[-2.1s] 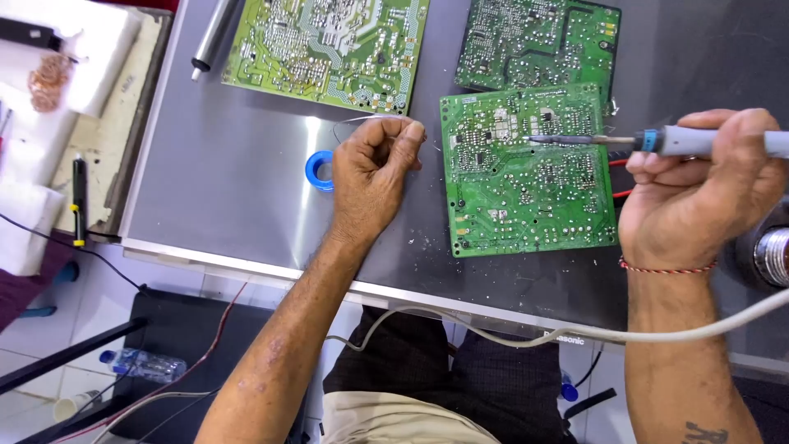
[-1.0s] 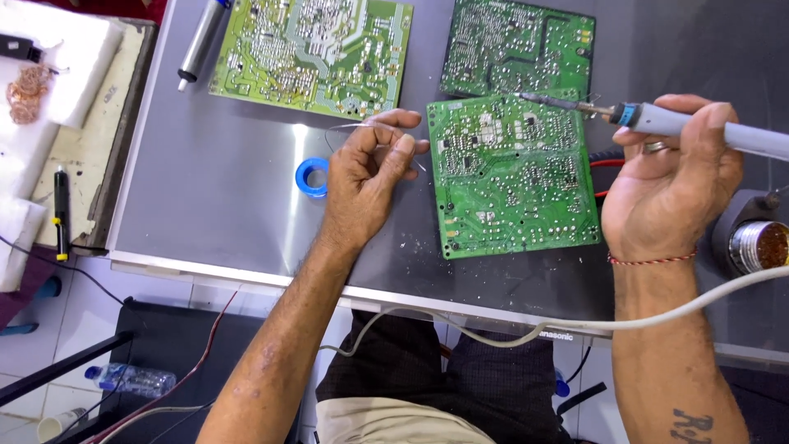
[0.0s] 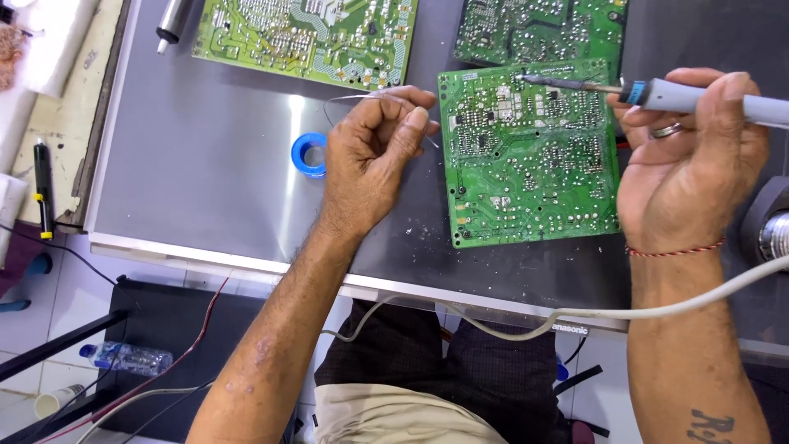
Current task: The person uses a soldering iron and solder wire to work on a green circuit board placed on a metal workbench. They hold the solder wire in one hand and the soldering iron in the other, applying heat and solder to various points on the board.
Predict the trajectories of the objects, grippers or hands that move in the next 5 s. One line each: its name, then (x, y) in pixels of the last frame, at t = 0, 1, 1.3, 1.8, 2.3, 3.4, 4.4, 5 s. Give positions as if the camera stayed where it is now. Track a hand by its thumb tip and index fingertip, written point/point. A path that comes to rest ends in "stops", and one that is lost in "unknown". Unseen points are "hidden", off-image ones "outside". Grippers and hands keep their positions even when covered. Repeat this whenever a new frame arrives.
grey soldering iron: (672, 97) (672, 97) (673, 102) (644, 158) (617, 162) (612, 161) (615, 163) (649, 156)
thin solder wire: (376, 96) (375, 91) (374, 95) (387, 114) (411, 139) (410, 140) (405, 135) (405, 132)
bright green circuit board: (529, 153) (513, 148) stops
left hand: (420, 116)/(416, 141) (409, 109)/(409, 116) (410, 110)/(412, 120) (441, 128)/(439, 128) (464, 147)/(469, 135) (468, 148)/(473, 143) (466, 145)/(470, 142) (460, 141)/(464, 135)
right hand: (730, 82)/(679, 85) (733, 76)/(675, 88) (727, 84)/(685, 92) (699, 128)/(669, 147) (666, 144)/(643, 152) (657, 142)/(637, 152) (663, 142)/(643, 155) (707, 138)/(665, 147)

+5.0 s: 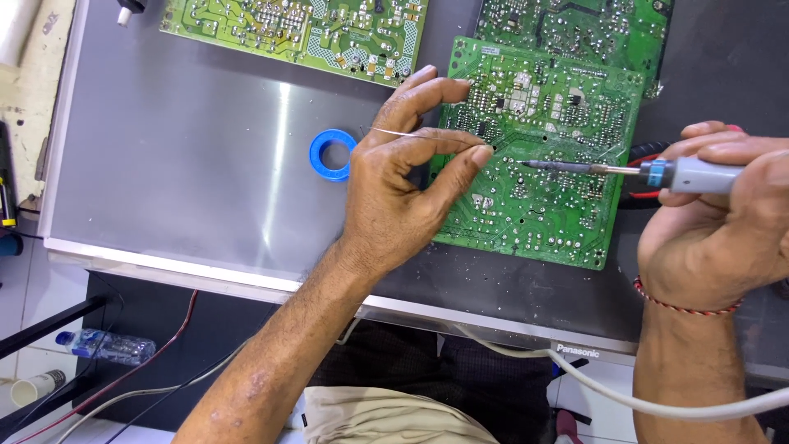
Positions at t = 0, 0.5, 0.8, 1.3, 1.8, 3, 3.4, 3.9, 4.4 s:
grey soldering iron: (697, 176) (685, 191) (690, 186) (675, 189) (656, 188) stops
thin solder wire: (417, 136) (423, 149) (386, 132) (415, 167) stops
blue solder spool: (333, 154) (333, 154) (316, 144) (324, 158) stops
left hand: (482, 150)/(485, 142) (492, 163)/(497, 154) (450, 140)/(447, 127) (485, 182)/(484, 169) (482, 171)/(483, 157) (485, 173)/(489, 158) (484, 174)/(485, 159) (485, 174)/(486, 159) (488, 181)/(489, 175)
right hand: (777, 164)/(714, 166) (761, 173)/(710, 190) (774, 171)/(718, 183) (753, 171)/(713, 178) (725, 173)/(690, 176) (723, 171)/(692, 174) (727, 172)/(689, 176) (726, 170)/(689, 174) (723, 173)/(684, 183)

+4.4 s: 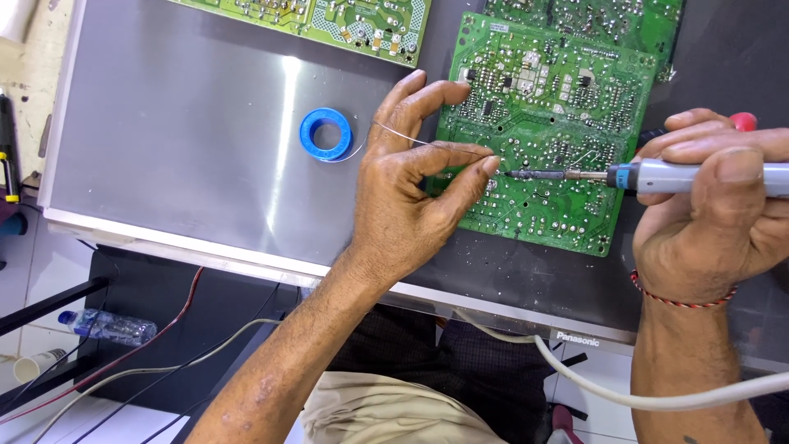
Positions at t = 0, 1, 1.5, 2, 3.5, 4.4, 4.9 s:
grey soldering iron: (662, 176) (656, 179) (657, 178) (655, 179) (657, 189) (656, 182) (643, 182)
thin solder wire: (420, 142) (419, 141) (420, 141) (420, 141) (419, 135) (400, 121) (407, 126)
left hand: (491, 161)/(493, 155) (488, 159)/(491, 153) (489, 159)/(493, 152) (489, 159)/(492, 153) (487, 153)/(488, 145) (454, 143)/(459, 150) (464, 153)/(469, 160)
right hand: (734, 154)/(693, 167) (724, 160)/(685, 172) (723, 156)/(690, 168) (726, 160)/(692, 168) (730, 182)/(679, 179) (727, 162)/(677, 173) (703, 162)/(669, 173)

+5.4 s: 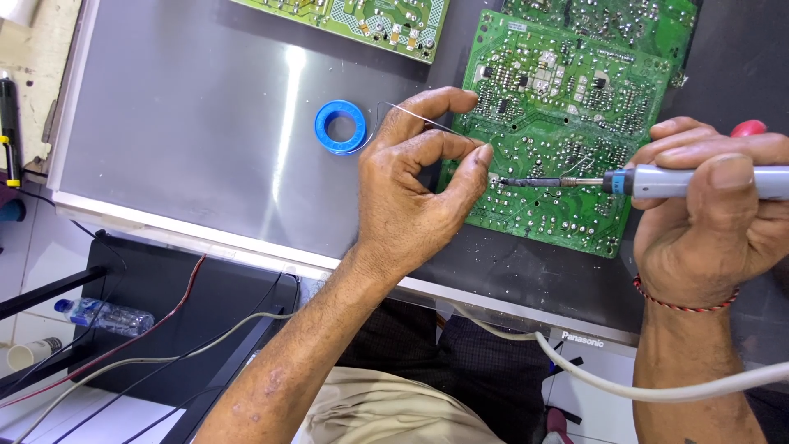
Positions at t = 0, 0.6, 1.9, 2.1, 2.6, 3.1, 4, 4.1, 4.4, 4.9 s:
grey soldering iron: (657, 183) (664, 184) (702, 248) (702, 280) (691, 274) (680, 262) (693, 267) (684, 269) (678, 272) (671, 270)
thin solder wire: (427, 120) (421, 106) (439, 178) (422, 169) (411, 165) (432, 175) (433, 178) (436, 185) stops
left hand: (482, 149)/(487, 156) (476, 139)/(478, 151) (506, 211)/(508, 191) (472, 196)/(469, 193) (476, 193)/(466, 188) (501, 207)/(482, 204) (500, 205)/(483, 208) (504, 213)/(486, 220) (508, 214)/(490, 223) (510, 216)/(493, 225)
right hand: (721, 163)/(685, 171) (734, 160)/(694, 176) (782, 245)/(720, 240) (766, 285)/(713, 273) (754, 277)/(708, 272) (741, 263)/(695, 259) (747, 281)/(707, 266) (749, 278)/(702, 270) (747, 277)/(703, 274) (740, 277)/(702, 268)

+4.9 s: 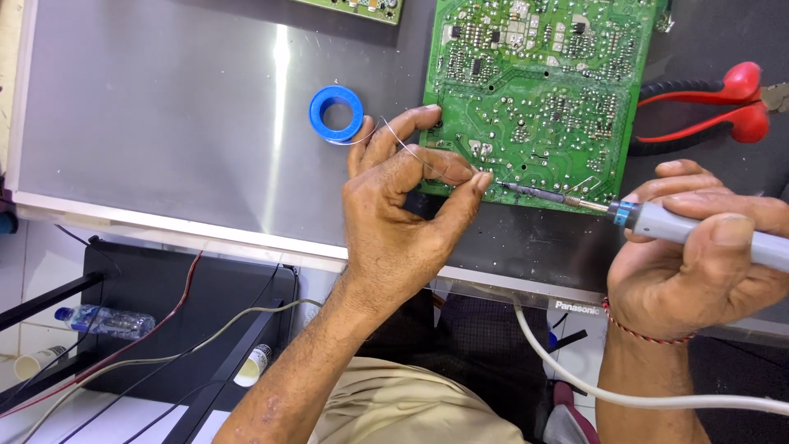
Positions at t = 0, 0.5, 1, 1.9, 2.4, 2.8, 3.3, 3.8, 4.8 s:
thin solder wire: (411, 152) (410, 150) (411, 149) (411, 151) (406, 150) (389, 153) (401, 146) (408, 143) (405, 137)
left hand: (486, 179)/(468, 190) (487, 178)/(468, 186) (488, 181)/(470, 189) (489, 183)/(471, 190) (486, 180)/(463, 192) (470, 176)/(448, 188) (472, 177)/(456, 184) (475, 178)/(460, 185) (473, 173)/(446, 160)
right hand: (732, 223)/(694, 219) (730, 221)/(696, 220) (732, 222)/(701, 219) (737, 223)/(697, 218) (736, 226)/(689, 224) (741, 227)/(699, 227) (726, 231)/(688, 226) (718, 233)/(685, 226) (716, 230)/(684, 227)

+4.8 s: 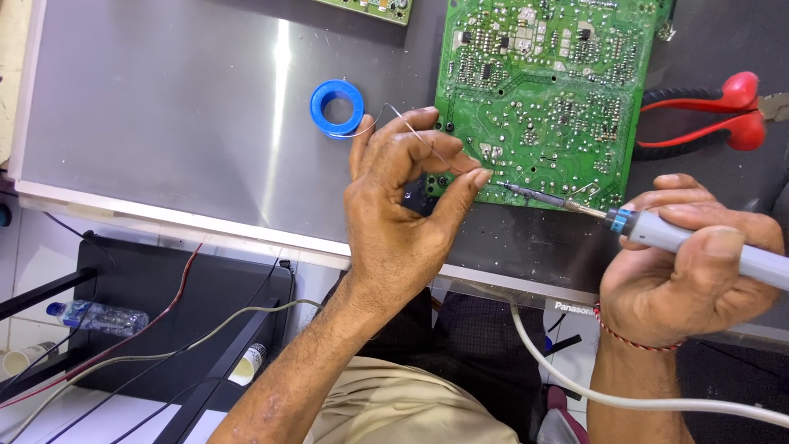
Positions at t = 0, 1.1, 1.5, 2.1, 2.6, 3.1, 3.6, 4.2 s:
grey soldering iron: (658, 232) (651, 239) (645, 238) stops
thin solder wire: (417, 136) (394, 159) stops
left hand: (482, 173)/(456, 159) (466, 191)/(448, 192) (466, 191)/(444, 202) stops
right hand: (717, 232)/(685, 230) (721, 246)/(680, 236) (709, 245)/(671, 235) (700, 244)/(672, 234) stops

